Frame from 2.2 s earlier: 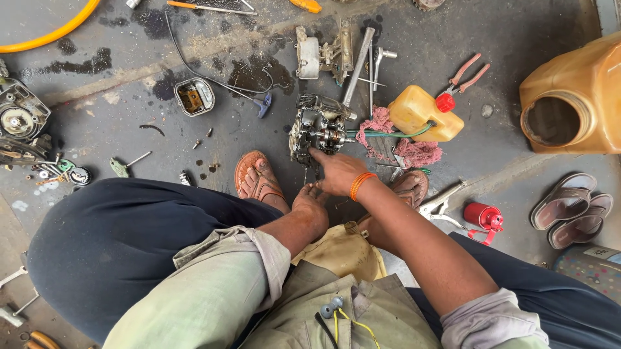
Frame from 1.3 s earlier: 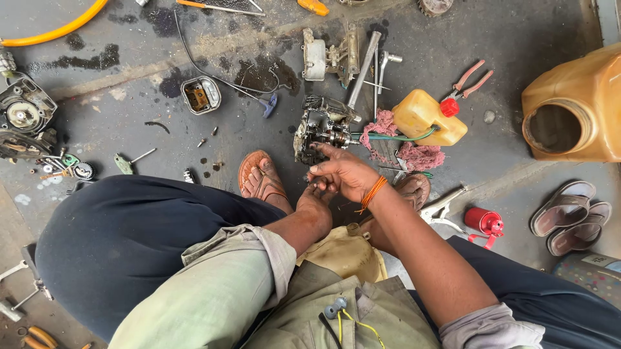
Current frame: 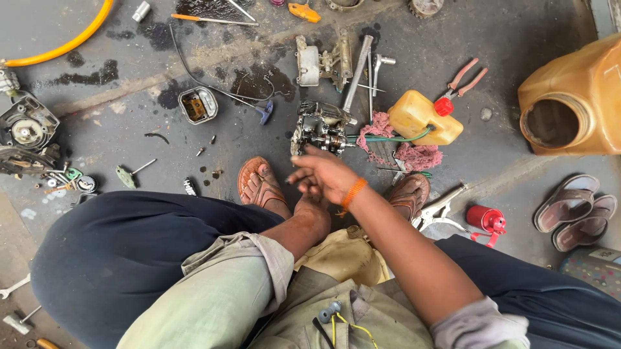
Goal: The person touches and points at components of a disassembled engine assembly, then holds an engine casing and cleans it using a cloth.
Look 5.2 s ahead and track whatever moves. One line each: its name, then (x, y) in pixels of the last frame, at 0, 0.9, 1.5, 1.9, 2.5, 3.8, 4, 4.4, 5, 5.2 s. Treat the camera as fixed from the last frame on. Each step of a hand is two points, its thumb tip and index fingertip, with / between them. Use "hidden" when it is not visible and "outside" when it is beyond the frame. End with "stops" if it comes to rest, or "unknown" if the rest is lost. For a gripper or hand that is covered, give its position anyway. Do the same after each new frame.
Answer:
pink cleaning rag with whitish patches: (418, 156) (415, 154) (405, 136) (401, 177) (417, 224) (398, 208) (399, 204) (437, 210) (409, 183) (411, 183)
left hand: (314, 236)/(321, 217) (341, 196)/(342, 183) (415, 158)/(396, 124) (393, 143)/(403, 152) (418, 176)/(434, 158) (415, 155)/(419, 176) (390, 143)/(404, 178) (453, 235)/(462, 196) (407, 156)/(420, 169) (395, 152)/(426, 155)
right hand: (296, 158)/(307, 148) (415, 158)/(433, 153) (429, 140)/(424, 136) (375, 239)/(371, 198) (398, 232)/(408, 175) (419, 274)/(413, 206) (417, 252)/(442, 186) (435, 228)/(460, 152) (388, 245)/(360, 230) (414, 226)/(417, 186)

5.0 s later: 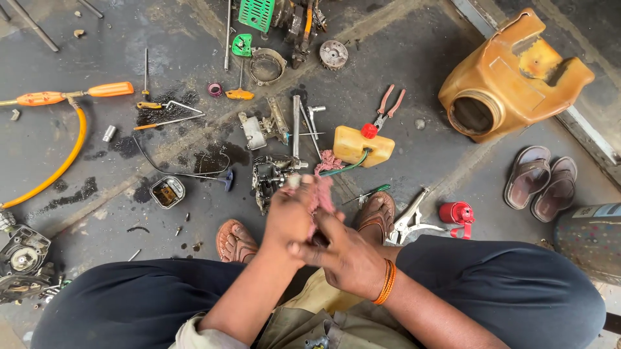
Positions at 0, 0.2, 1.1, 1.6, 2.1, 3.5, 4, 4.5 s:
pink cleaning rag with whitish patches: (316, 196) (311, 195) (326, 190) (325, 195) (285, 161) (357, 165) hidden hidden
left hand: (305, 176)/(324, 183) (286, 175)/(316, 170) (328, 199)/(337, 189) (345, 236)/(332, 198) (287, 164)/(297, 163) (145, 324)/(172, 305) (155, 338)/(193, 312) outside
right hand: (329, 256)/(288, 247) (338, 230)/(319, 196) (324, 251)/(320, 217) (318, 228)/(326, 180) (322, 251)/(295, 228) (337, 168)/(336, 152) unknown

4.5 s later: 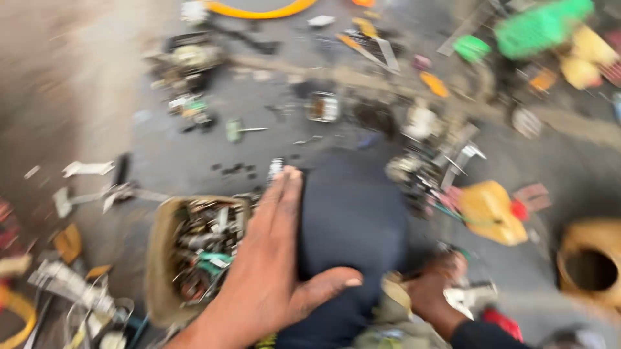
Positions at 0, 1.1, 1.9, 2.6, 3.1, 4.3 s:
grimy aluminium engine casing: (434, 124) (436, 142) (506, 156) (500, 263) (477, 291) (461, 279)
left hand: (355, 281)/(305, 179) (303, 209)/(301, 178) (557, 160)/(581, 169) (592, 236)/(579, 235) (576, 287)/(546, 263) (542, 265)/(521, 256)
right hand: (575, 284)/(584, 268) (461, 149)/(469, 147) outside outside outside outside

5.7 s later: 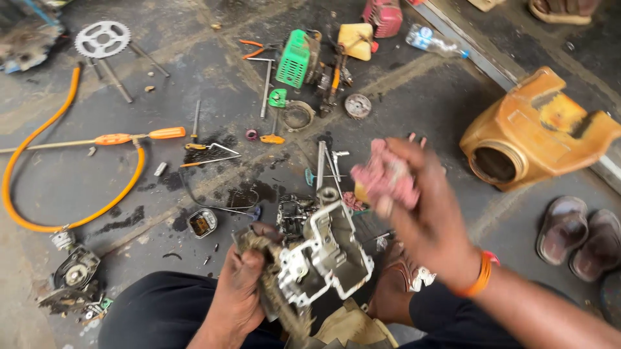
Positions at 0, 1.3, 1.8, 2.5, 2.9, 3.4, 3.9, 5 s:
pink cleaning rag with whitish patches: (385, 177) (383, 195) (353, 227) (365, 206) (335, 205) (343, 252) (315, 264) (341, 248)
grimy aluminium engine casing: (310, 262) (291, 230) (301, 257) (243, 228) (259, 226) (262, 228) (285, 242) (260, 224)
left hand: (245, 253)/(272, 240) (234, 233)/(249, 210) (249, 255)/(257, 233) (167, 242)/(191, 224) (192, 237)/(213, 225) (200, 249)/(216, 237) (236, 247)/(250, 230) (187, 233)/(221, 221)
right hand: (380, 202)/(390, 150) (394, 192)/(393, 173) (340, 229)/(332, 210) (357, 202)/(352, 180) (326, 235)/(314, 202) (339, 238)/(329, 235) (334, 265)/(309, 250) (359, 281)/(333, 266)

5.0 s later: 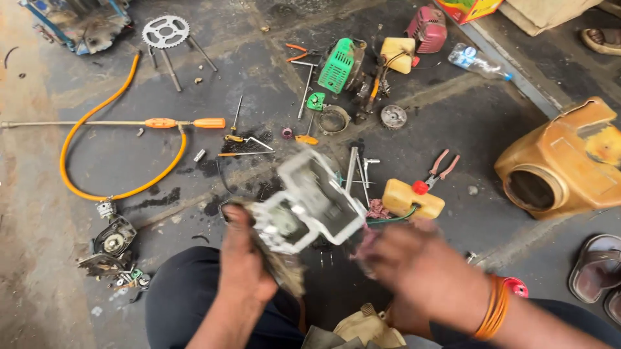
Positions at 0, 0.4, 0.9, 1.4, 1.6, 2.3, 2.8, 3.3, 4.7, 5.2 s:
pink cleaning rag with whitish patches: (374, 247) (331, 257) (336, 284) (381, 303) (404, 313) (358, 243) (359, 245) (485, 166) hidden hidden
grimy aluminium engine casing: (299, 213) (314, 218) (323, 219) (319, 222) (324, 226) (337, 268) (347, 274) (358, 266) (347, 281) (350, 283)
left hand: (234, 211)/(262, 206) (264, 215)/(281, 212) (274, 212)/(292, 210) (268, 216)/(286, 211) (270, 217)/(288, 209) (292, 222)/(330, 226) (308, 227)/(339, 236) (296, 221)/(329, 231) (324, 231)/(327, 260) (317, 229)/(332, 248)
right hand: (388, 282)/(364, 263) (360, 295)/(339, 247) (358, 308)/(335, 277) outside/(421, 342) (407, 327)/(393, 311) (373, 270)/(362, 229) (358, 257)/(361, 238) (487, 167)/(499, 138) (387, 282)/(386, 260) (386, 270)/(384, 254)

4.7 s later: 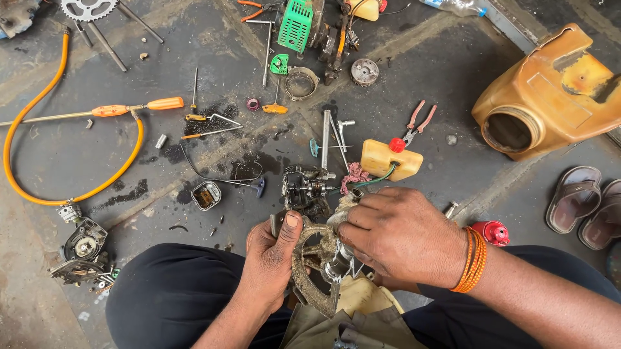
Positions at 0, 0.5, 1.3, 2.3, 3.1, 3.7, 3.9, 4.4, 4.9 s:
pink cleaning rag with whitish patches: hidden hidden hidden hidden (349, 209) (394, 157) (407, 142) (376, 202) (356, 197)
grimy aluminium engine casing: (322, 260) (326, 261) (324, 238) (317, 240) (322, 238) (322, 245) (322, 242) (332, 265) (343, 275)
left hand: (292, 212)/(300, 240) (284, 211)/(305, 227) (259, 198)/(297, 211) (270, 205)/(304, 219) (248, 210)/(294, 211) (268, 210)/(305, 221) (257, 210)/(296, 219) (265, 215)/(301, 222) (277, 216)/(315, 227)
right hand: (361, 256)/(357, 236) (358, 246)/(354, 229) (362, 204)/(361, 182) (350, 225)/(353, 216) (368, 222)/(354, 203) (357, 199)/(344, 178) (408, 149)/(399, 124) (372, 226)/(349, 191) (343, 200)/(341, 205)

